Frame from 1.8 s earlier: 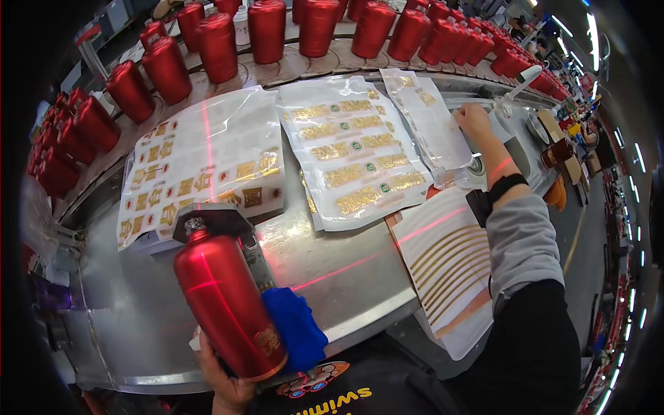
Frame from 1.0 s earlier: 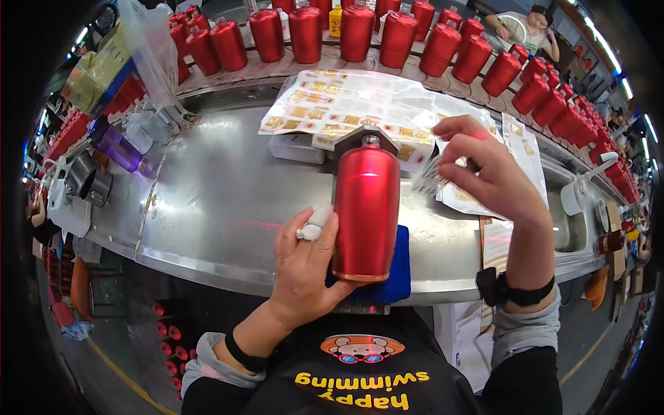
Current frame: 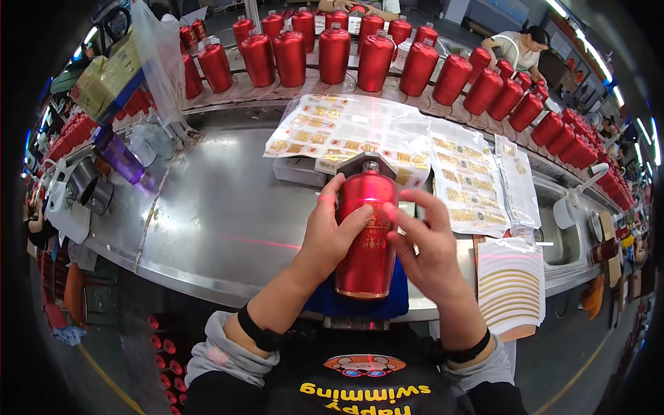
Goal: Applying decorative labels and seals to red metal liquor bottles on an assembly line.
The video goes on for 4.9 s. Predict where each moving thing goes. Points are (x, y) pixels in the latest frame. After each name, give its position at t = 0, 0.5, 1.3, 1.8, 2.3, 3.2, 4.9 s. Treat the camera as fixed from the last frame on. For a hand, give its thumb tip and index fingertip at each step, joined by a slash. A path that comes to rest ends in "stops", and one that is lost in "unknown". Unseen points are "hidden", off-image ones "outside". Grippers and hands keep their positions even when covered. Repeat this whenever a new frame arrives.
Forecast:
red metal liquor bottle: (366, 234) (360, 233) (359, 231) (358, 229) (357, 229) (357, 228) (353, 225)
gold Chinese-character decal: (376, 228) (368, 220) (364, 220) (364, 219) stops
green squeegee with black grip: (427, 210) (404, 218) (402, 222) (400, 220) (400, 217) (397, 218) (414, 222)
left hand: (365, 209)/(342, 178) (362, 211)/(338, 176) (357, 212)/(336, 180) (355, 209)/(335, 178) (351, 193)/(340, 176) (362, 221)/(331, 178) (358, 288)/(333, 202)
right hand: (392, 235)/(391, 209) (376, 241)/(377, 209) (372, 245)/(374, 210) (371, 243)/(374, 208) (371, 242)/(376, 203) (369, 243)/(372, 204) (411, 201)/(413, 200)

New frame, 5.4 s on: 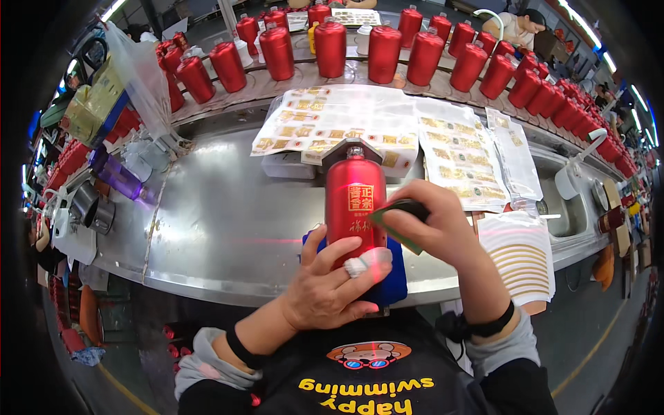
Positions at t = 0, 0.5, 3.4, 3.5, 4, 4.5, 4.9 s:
red metal liquor bottle: (356, 213) (360, 216) (240, 370) (243, 357) hidden hidden hidden
red metal liquor bottle: hidden hidden (530, 61) (549, 80) (381, 232) (356, 224) (356, 221)
green squeegee with black grip: (399, 221) (387, 151) hidden hidden hidden hidden (444, 158)
left hand: (373, 306)/(376, 264) (354, 277)/(328, 224) (238, 368)/(238, 372) (244, 357)/(244, 359) (305, 322)/(282, 278) (354, 287)/(330, 227) (354, 282)/(334, 224)
right hand: (386, 217)/(389, 206) (368, 166)/(378, 154) (552, 27)/(552, 16) (579, 45)/(571, 36) (407, 142)/(394, 152) (386, 150)/(363, 168) (413, 133)/(424, 146)

